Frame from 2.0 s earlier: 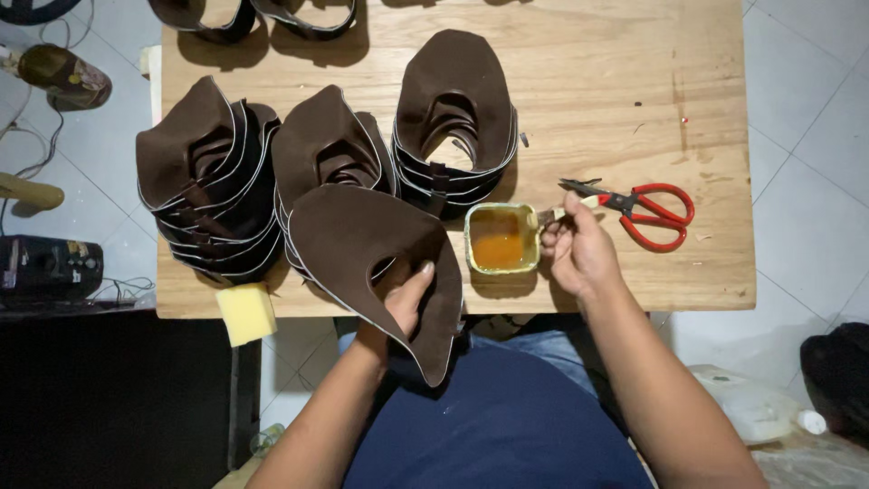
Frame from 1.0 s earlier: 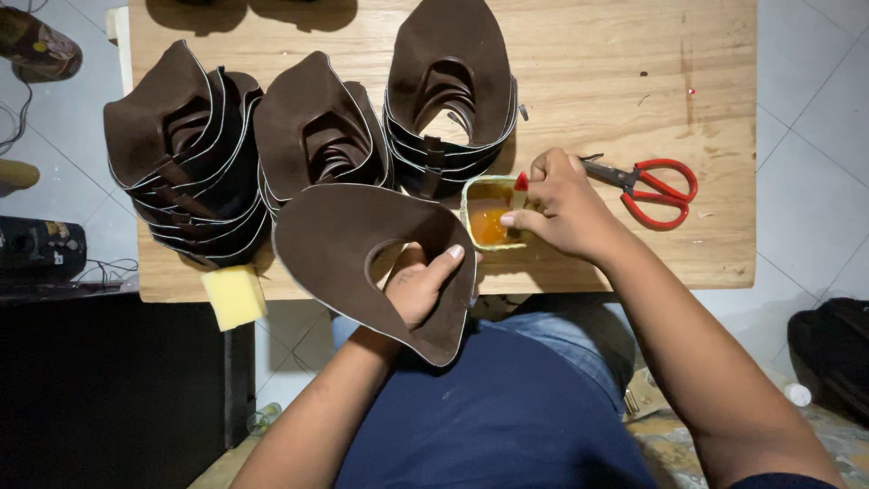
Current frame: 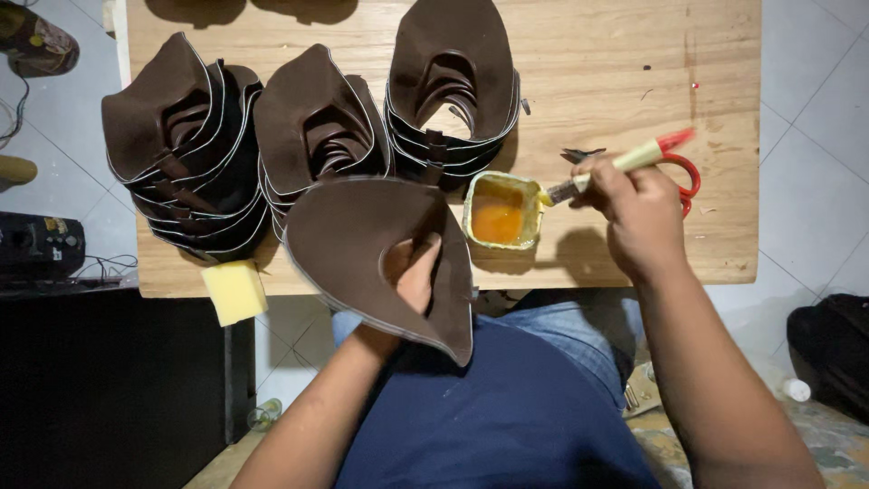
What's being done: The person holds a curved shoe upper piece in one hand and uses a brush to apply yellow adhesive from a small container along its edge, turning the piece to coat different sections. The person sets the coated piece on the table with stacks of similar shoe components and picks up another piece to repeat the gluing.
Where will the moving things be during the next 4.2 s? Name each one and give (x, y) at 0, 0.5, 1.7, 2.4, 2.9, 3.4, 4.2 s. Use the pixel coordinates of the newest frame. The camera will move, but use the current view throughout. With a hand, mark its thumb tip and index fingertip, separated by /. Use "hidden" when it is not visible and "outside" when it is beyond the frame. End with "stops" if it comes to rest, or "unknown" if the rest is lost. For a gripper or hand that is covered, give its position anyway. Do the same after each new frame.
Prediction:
brown and black shoe upper: (383, 258) (410, 212) (437, 217) (441, 212) (454, 221) (409, 217) (426, 224)
cream glue brush with red tip: (618, 164) (593, 196) (562, 225) (553, 241) (547, 235) (577, 225) (548, 249)
left hand: (439, 234)/(451, 242) (472, 224)/(486, 241) (475, 224)/(474, 207) (480, 230)/(481, 216) (480, 229)/(489, 211) (477, 236)/(472, 220) (480, 239)/(485, 227)
right hand: (599, 166)/(587, 173) (556, 211)/(562, 194) (528, 232)/(536, 210) (520, 237)/(529, 219) (516, 242)/(524, 225) (541, 237)/(545, 226) (520, 248)/(526, 235)

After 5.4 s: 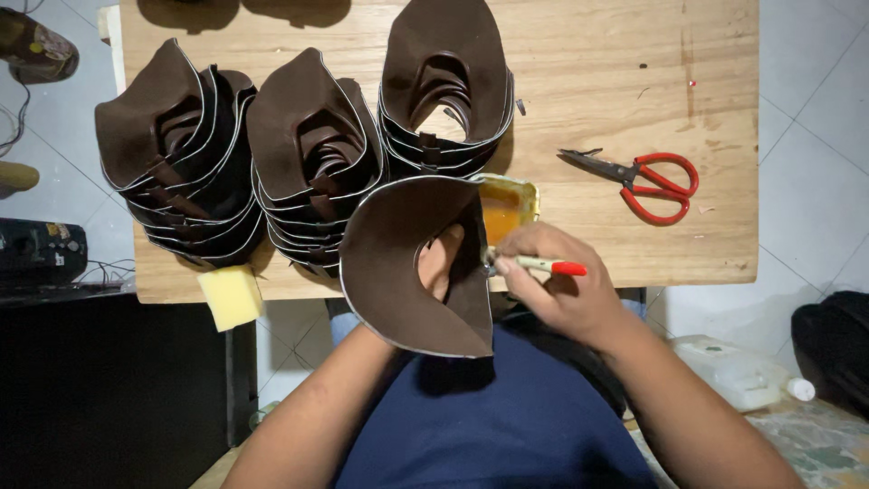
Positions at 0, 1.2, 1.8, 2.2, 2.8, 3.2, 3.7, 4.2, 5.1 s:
brown and black shoe upper: (415, 266) (410, 301) (414, 300) (427, 288) (466, 274) (517, 284) (413, 240) (557, 269) (569, 293)
cream glue brush with red tip: (534, 264) (539, 248) (541, 270) (528, 272) (539, 256) (542, 213) (537, 229) (602, 216) (598, 246)
left hand: (461, 231)/(471, 229) (457, 275)/(461, 243) (457, 257)/(451, 208) (474, 288)/(472, 251) (456, 253)/(454, 224) (439, 226)/(439, 189) (416, 215)/(422, 190) (461, 225)/(455, 199) (469, 227)/(471, 193)
right hand: (508, 268)/(514, 258) (513, 254)/(514, 241) (512, 271)/(512, 255) (498, 268)/(502, 254) (508, 256)/(512, 236) (520, 234)/(518, 204) (522, 238)/(529, 222) (551, 240)/(541, 222) (490, 301)/(491, 219)

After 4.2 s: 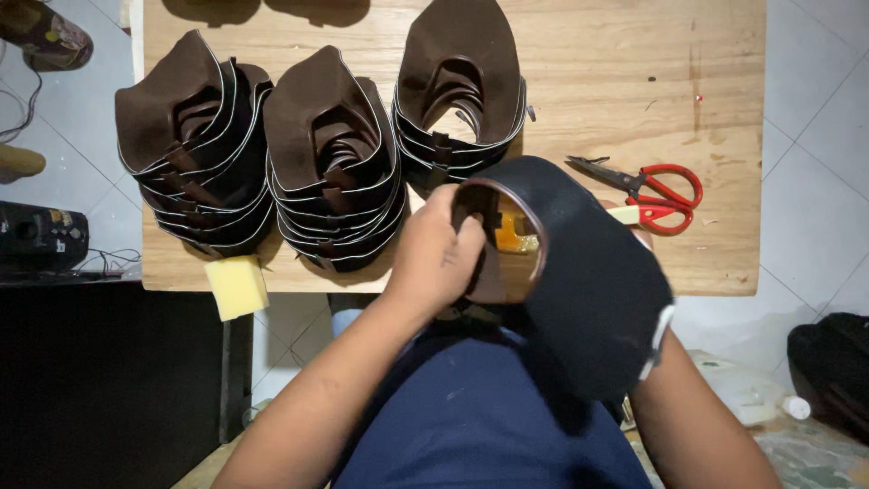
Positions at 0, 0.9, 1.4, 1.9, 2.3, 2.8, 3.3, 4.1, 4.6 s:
brown and black shoe upper: (566, 268) (578, 292) (496, 252) (508, 237) (525, 258) (497, 238) (460, 238) (488, 234) (469, 235)
cream glue brush with red tip: (614, 216) (612, 241) (578, 234) (572, 251) (583, 242) (555, 259) (580, 237) (561, 244) (561, 244)
left hand: (474, 220)/(468, 195) (482, 223)/(485, 190) (483, 207)/(490, 182) (478, 200)/(479, 178) (481, 217)/(481, 193) (472, 198)/(473, 167) (469, 195)/(462, 175) (469, 191)/(461, 175) (459, 194)/(467, 187)
right hand: (562, 239)/(552, 221) (502, 293)/(507, 212) (545, 234)/(544, 216) (541, 261)/(533, 248) (538, 252)/(536, 221) (537, 264)/(529, 247) (542, 245)/(543, 230) (533, 254)/(530, 243) (528, 252)/(528, 240)

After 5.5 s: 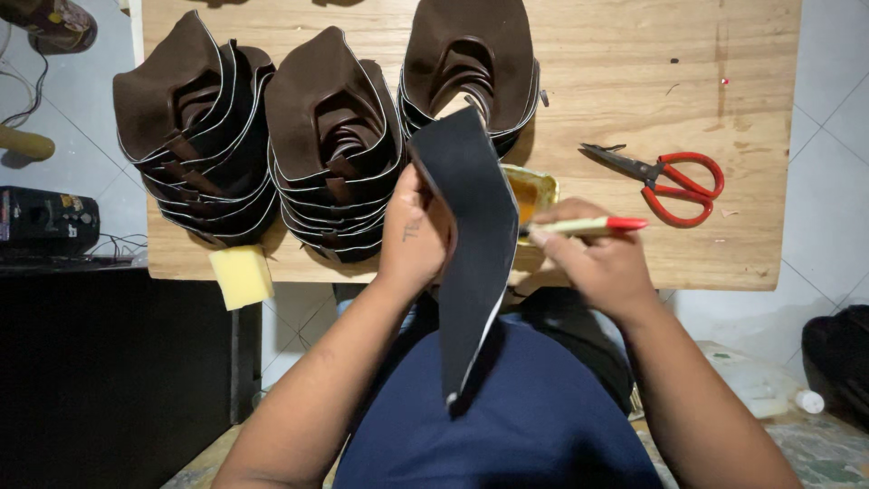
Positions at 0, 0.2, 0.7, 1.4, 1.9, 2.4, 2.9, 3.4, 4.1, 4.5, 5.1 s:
brown and black shoe upper: (471, 238) (448, 271) (452, 253) (485, 225) (487, 226) (458, 212) (466, 222) (451, 221) (440, 209) (431, 201) (432, 203)
cream glue brush with red tip: (580, 225) (572, 202) (564, 207) (583, 214) (570, 196) (570, 226) (589, 214) (567, 231) (589, 231) (576, 245) (594, 250)
left hand: (454, 184)/(457, 157) (464, 227)/(448, 201) (454, 257)/(459, 218) (490, 222)/(499, 210) (487, 214)/(503, 202) (483, 213)/(487, 193) (483, 210)/(490, 197) (484, 210)/(476, 196) (472, 211)/(463, 180) (467, 199)/(455, 158) (471, 208)/(471, 179)
right hand: (543, 238)/(540, 227) (550, 208)/(551, 194) (546, 218)/(551, 204) (552, 216)/(551, 208) (549, 201)/(544, 195) (547, 238)/(542, 229) (557, 218)/(555, 202) (541, 241)/(541, 229) (552, 231)/(552, 218) (545, 248)/(544, 235) (559, 244)/(555, 230)

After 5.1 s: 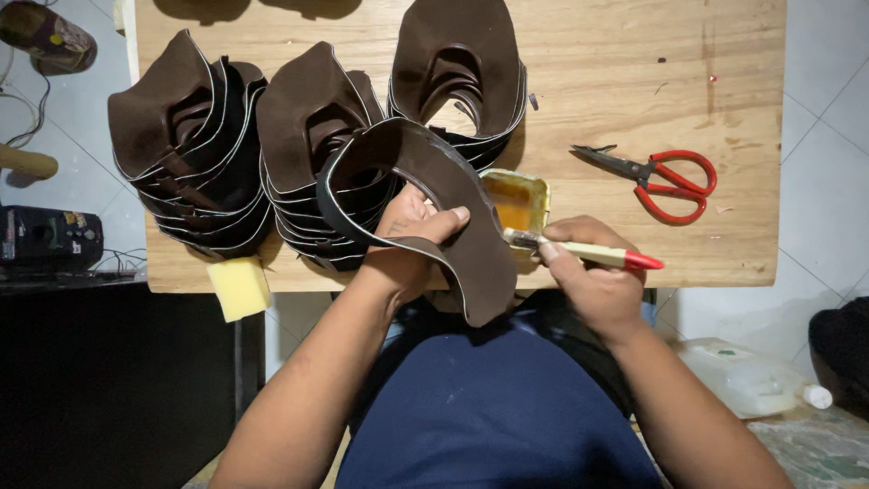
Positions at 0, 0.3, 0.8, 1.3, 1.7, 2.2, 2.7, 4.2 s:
brown and black shoe upper: (424, 211) (426, 210) (393, 228) (378, 275) (413, 295) (410, 295) (400, 295) (407, 314)
cream glue brush with red tip: (584, 251) (570, 246) (531, 207) (576, 228) (584, 218) (571, 216) (570, 221) (561, 233)
left hand: (462, 214)/(462, 185) (469, 212)/(469, 180) (405, 203)/(401, 178) (402, 211)/(406, 219) (455, 246)/(455, 266) (459, 246)/(453, 261) (453, 236)/(444, 264) (465, 253)/(470, 284)
right hand: (549, 246)/(545, 233) (541, 251)/(539, 237) (518, 217)/(518, 203) (552, 237)/(554, 221) (546, 231)/(546, 212) (530, 226)/(531, 213) (536, 236)/(535, 227) (535, 251)/(529, 236)

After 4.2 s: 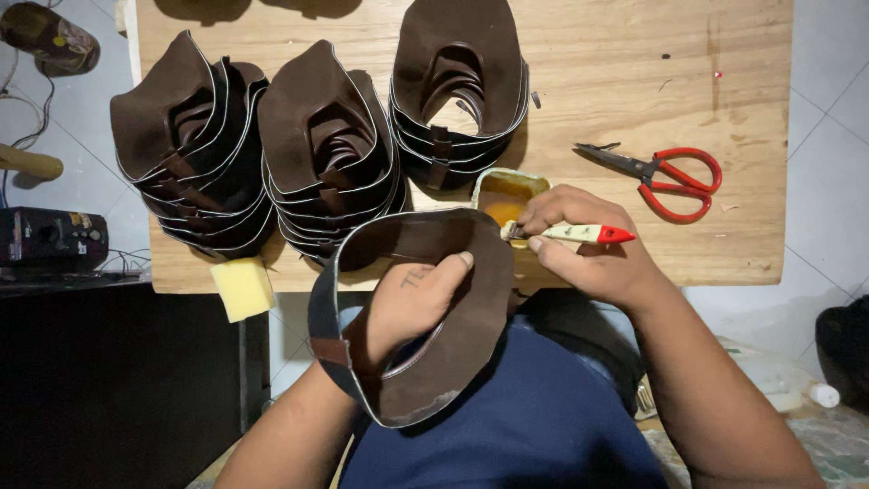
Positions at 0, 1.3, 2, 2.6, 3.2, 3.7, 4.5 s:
brown and black shoe upper: (413, 314) (397, 321) (412, 314) (400, 309) (389, 286) (408, 289) (432, 288)
cream glue brush with red tip: (568, 232) (594, 218) (577, 217) (577, 219) (566, 211) (593, 209) (589, 225)
left hand: (471, 253)/(476, 284) (472, 261)/(488, 295) (459, 252)/(484, 256) (450, 242)/(477, 251) (426, 227)/(450, 228) (463, 237)/(484, 238) (470, 227)/(499, 247)
right hand: (542, 250)/(536, 235) (555, 229)/(558, 218) (545, 223)/(545, 207) (542, 223)/(538, 210) (540, 216)/(547, 198) (556, 210)/(555, 199) (555, 228)/(555, 224)

